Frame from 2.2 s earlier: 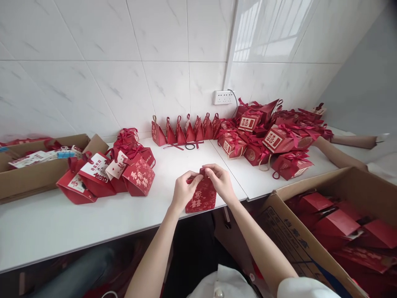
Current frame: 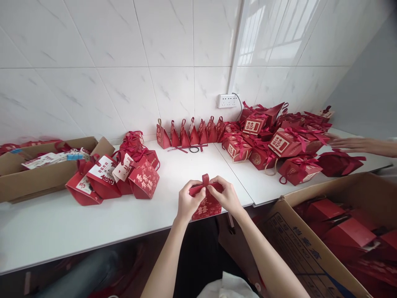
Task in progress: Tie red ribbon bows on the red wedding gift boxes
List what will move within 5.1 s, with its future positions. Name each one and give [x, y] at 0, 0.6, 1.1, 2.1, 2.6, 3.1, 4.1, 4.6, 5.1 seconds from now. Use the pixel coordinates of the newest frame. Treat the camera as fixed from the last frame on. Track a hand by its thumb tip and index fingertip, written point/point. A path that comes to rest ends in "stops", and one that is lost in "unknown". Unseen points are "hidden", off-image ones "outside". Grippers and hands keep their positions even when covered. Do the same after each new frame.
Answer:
red floral gift box with gold characters: [206, 204] [206, 204] [212, 196] outside outside outside [341, 243] outside outside
left hand: [204, 187]/[203, 186] [204, 186]/[204, 188] [220, 214]/[217, 194] [321, 244]/[304, 248] outside outside [337, 190]/[325, 200] outside outside
right hand: [209, 186]/[209, 187] [208, 185]/[208, 187] [212, 211]/[219, 191] [316, 276]/[302, 262] outside outside [374, 269]/[363, 242] unknown

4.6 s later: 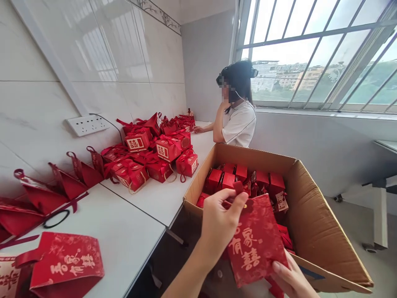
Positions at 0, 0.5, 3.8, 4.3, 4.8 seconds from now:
red floral gift box with gold characters: [256, 240] [298, 220] hidden hidden hidden
left hand: [246, 195]/[242, 210] [253, 192]/[257, 197] outside outside outside

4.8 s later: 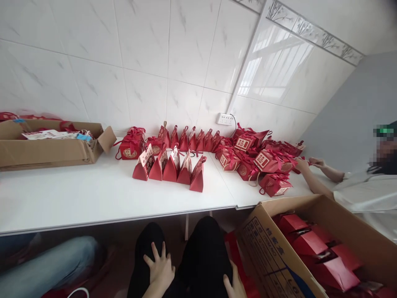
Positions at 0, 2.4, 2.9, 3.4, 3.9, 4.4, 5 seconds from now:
red floral gift box with gold characters: [198, 175] [198, 175] [198, 175] [198, 175] [198, 178] [195, 191] [195, 190]
left hand: [170, 266]/[169, 254] [198, 264]/[199, 264] [186, 212]/[190, 212] [186, 184]/[185, 177] [192, 194]/[190, 185] [195, 192]/[184, 180] [195, 176]/[195, 175]
right hand: [225, 271]/[227, 260] [210, 265]/[209, 257] [215, 259]/[211, 264] [207, 228]/[208, 236] [197, 173]/[197, 161] [192, 177]/[198, 176] [191, 170]/[191, 171]

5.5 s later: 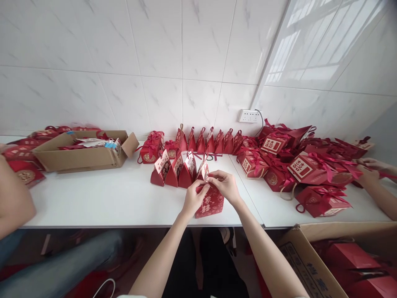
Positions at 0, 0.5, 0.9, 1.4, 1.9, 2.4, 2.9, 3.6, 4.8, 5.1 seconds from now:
left hand: [209, 185]/[210, 185] [208, 182]/[209, 186] [208, 183]/[209, 188] [207, 182]/[208, 188] [207, 183]/[211, 189] [207, 183]/[209, 190] [207, 182]/[209, 189] [207, 189]/[205, 190] [208, 189]/[203, 195] [207, 189]/[202, 194]
right hand: [207, 178]/[207, 178] [214, 184]/[214, 178] [211, 190]/[210, 185] [213, 189]/[209, 184] [212, 191]/[210, 188] [212, 191]/[209, 188] [213, 187]/[210, 187] stops

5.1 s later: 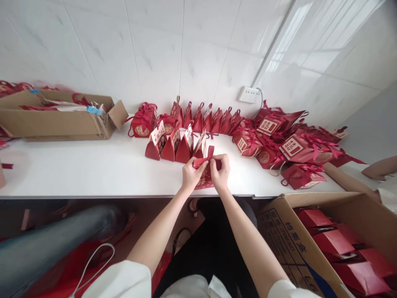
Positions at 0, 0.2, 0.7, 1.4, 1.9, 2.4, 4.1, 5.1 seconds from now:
red floral gift box with gold characters: [206, 174] [205, 174] [205, 178] [204, 177] [206, 173] [205, 174] [271, 176] [304, 202]
left hand: [207, 161]/[201, 166] [205, 160]/[200, 163] [206, 160]/[201, 161] [203, 162]/[200, 160] [204, 164]/[203, 166] [199, 168]/[198, 165] [267, 181]/[261, 170] [283, 201]/[293, 186]
right hand: [213, 159]/[213, 160] [212, 159]/[211, 160] [212, 159]/[210, 160] [212, 164]/[209, 163] [210, 155]/[209, 162] [213, 165]/[214, 154] [279, 186]/[262, 171] [324, 235]/[324, 214]

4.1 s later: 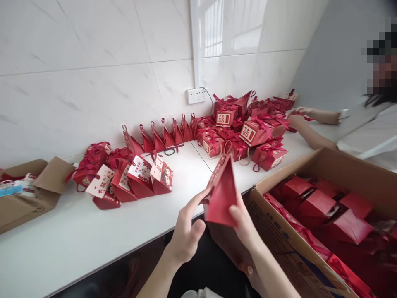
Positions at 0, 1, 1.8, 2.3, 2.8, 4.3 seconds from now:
red floral gift box with gold characters: [221, 192] [265, 202] [314, 224] [332, 211] [301, 203] [283, 194]
left hand: [204, 216]/[210, 190] [244, 213]/[245, 194] [284, 198]/[281, 194] [261, 210]/[265, 195] [256, 215]/[265, 194] [250, 222]/[253, 193]
right hand: [228, 205]/[218, 184] [289, 239]/[286, 207] [334, 249]/[348, 223] [344, 227]/[367, 218] [308, 213]/[320, 204] [281, 181]/[281, 182]

